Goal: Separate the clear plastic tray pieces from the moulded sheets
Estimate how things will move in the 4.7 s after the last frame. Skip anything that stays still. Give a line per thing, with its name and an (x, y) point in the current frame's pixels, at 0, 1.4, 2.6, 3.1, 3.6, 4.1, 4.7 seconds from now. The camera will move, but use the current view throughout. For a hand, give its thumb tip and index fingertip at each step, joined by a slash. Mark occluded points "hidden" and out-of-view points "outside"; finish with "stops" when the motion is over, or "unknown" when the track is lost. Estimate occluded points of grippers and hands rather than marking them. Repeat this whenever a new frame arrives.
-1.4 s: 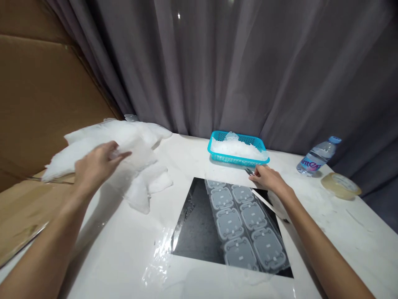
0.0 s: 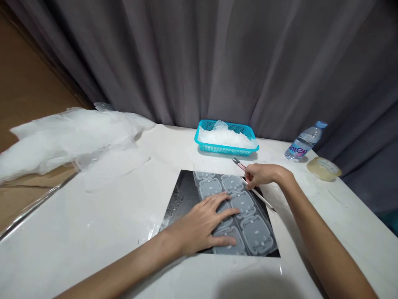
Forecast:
flat white stick tool: (258, 194) (244, 220) (252, 192) (253, 199) (252, 204) (256, 210) (256, 209)
clear moulded sheet of trays: (233, 214) (211, 215) stops
clear plastic tray piece: (233, 184) (223, 183) stops
left hand: (236, 249)/(240, 212) (220, 249)/(214, 251) (225, 205)/(221, 180) (228, 204)/(223, 180) stops
right hand: (250, 190)/(251, 186) (247, 221)/(253, 217) (229, 189)/(230, 192) (229, 196)/(232, 199) (231, 198)/(228, 200) (235, 200)/(231, 203) (233, 199)/(230, 203)

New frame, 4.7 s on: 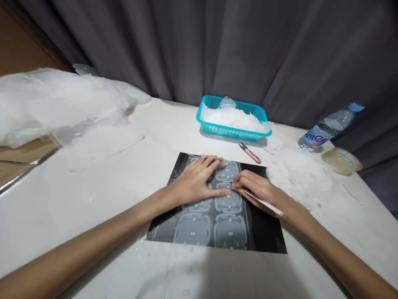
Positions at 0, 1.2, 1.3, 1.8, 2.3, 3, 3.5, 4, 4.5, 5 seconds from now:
flat white stick tool: (260, 200) (260, 182) (259, 181) (259, 185) (274, 173) (249, 179) (248, 184) (243, 170) (245, 181) (245, 173)
clear plastic tray piece: (228, 171) (228, 171) (228, 171) (228, 171) (230, 171) (234, 171) (226, 162) (233, 161) (232, 166) (230, 160)
left hand: (232, 195)/(226, 167) (231, 194)/(226, 159) (231, 194)/(226, 159) (229, 180)/(226, 170) (233, 175)/(235, 173) (238, 175)/(234, 175) (222, 152)/(220, 157) (234, 167)/(228, 159) (236, 173)/(230, 166) (227, 159)/(221, 167)
right hand: (237, 190)/(232, 193) (236, 168)/(230, 171) (235, 171)/(229, 172) (235, 185)/(229, 181) (258, 159)/(257, 175) (239, 178)/(244, 179) (244, 185)/(242, 176) (237, 162)/(238, 158) (235, 167)/(235, 158) (244, 164)/(241, 153)

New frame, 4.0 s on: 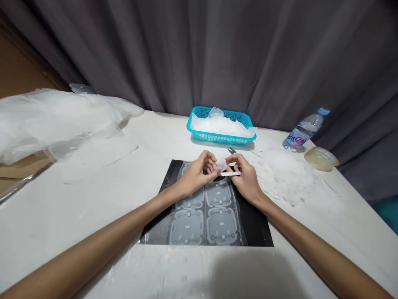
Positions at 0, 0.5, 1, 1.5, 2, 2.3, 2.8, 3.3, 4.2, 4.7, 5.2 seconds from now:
flat white stick tool: (231, 174) (234, 183) (234, 176) (233, 173) (236, 178) (228, 186) (229, 186) (222, 187) (249, 182) (250, 180) (248, 190)
clear plastic tray piece: (220, 165) (219, 169) (217, 165) (200, 164) (204, 172) (216, 175) (216, 175) (214, 177) (231, 174) (227, 174) (222, 180)
left hand: (222, 171)/(216, 164) (225, 177)/(219, 171) (215, 163)/(210, 171) (194, 154)/(190, 163) (212, 161)/(206, 174) (211, 162)/(215, 164) (215, 160)/(212, 168) (214, 159)/(210, 167) (232, 181)/(229, 176) (225, 175)/(219, 178) (221, 177)/(216, 181)
right hand: (225, 167)/(227, 163) (223, 171)/(223, 162) (232, 168)/(228, 157) (235, 171)/(228, 168) (230, 169)/(227, 164) (220, 175)/(220, 166) (224, 173)/(220, 166) (218, 175)/(219, 180) (240, 166)/(241, 166) (238, 166)/(239, 171) (234, 175)/(236, 182)

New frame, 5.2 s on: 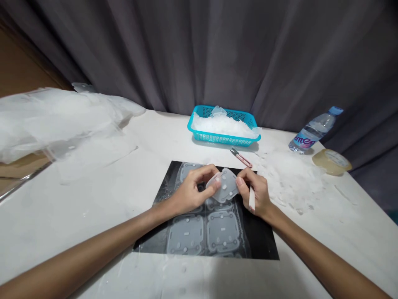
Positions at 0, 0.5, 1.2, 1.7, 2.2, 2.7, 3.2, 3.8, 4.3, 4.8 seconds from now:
pink-handled thread snips: (241, 158) (241, 158) (241, 158) (241, 158) (241, 158) (241, 158) (239, 155) (234, 176) stops
flat white stick tool: (252, 198) (244, 208) (244, 213) (246, 208) (234, 184) (231, 181) stops
clear plastic tray piece: (224, 185) (218, 193) (217, 191) (218, 189) (213, 188) (215, 186) stops
left hand: (223, 182)/(217, 186) (221, 187)/(217, 192) (220, 187)/(220, 189) (226, 182)/(221, 182) (221, 180)/(221, 180) (222, 183)/(222, 184) stops
right hand: (236, 179)/(239, 187) (230, 186)/(228, 183) (232, 188)/(229, 193) (231, 186)/(232, 191) (223, 184)/(226, 177) (235, 161)/(231, 157) (244, 155)/(239, 158) (234, 174)/(233, 190) (234, 178)/(226, 180) (234, 180)/(226, 178)

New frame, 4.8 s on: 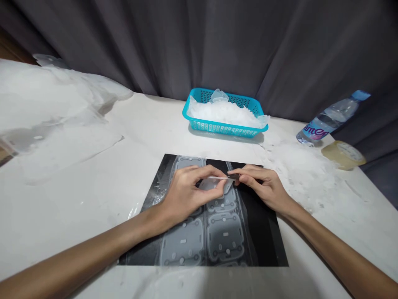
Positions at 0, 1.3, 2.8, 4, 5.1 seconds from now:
pink-handled thread snips: (239, 177) (236, 179) (242, 179) (249, 181) (245, 182)
left hand: (223, 182)/(225, 181) (223, 183)/(225, 183) (224, 183)/(225, 183) (232, 183)/(230, 182) (231, 191)/(233, 189)
right hand: (238, 178)/(228, 175) (238, 181)/(228, 177) (242, 174)/(232, 173) (236, 187)/(236, 184) (246, 181)/(234, 182)

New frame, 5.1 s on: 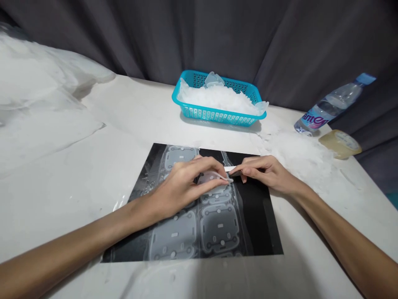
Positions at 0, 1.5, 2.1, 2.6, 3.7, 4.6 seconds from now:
pink-handled thread snips: (239, 173) (238, 176) (237, 177) (238, 176) (238, 175) (243, 161)
right hand: (241, 172)/(228, 173) (238, 176)/(228, 179) (238, 177)/(228, 180) (237, 176)/(228, 179) (238, 174)/(231, 182) (242, 159)/(241, 173)

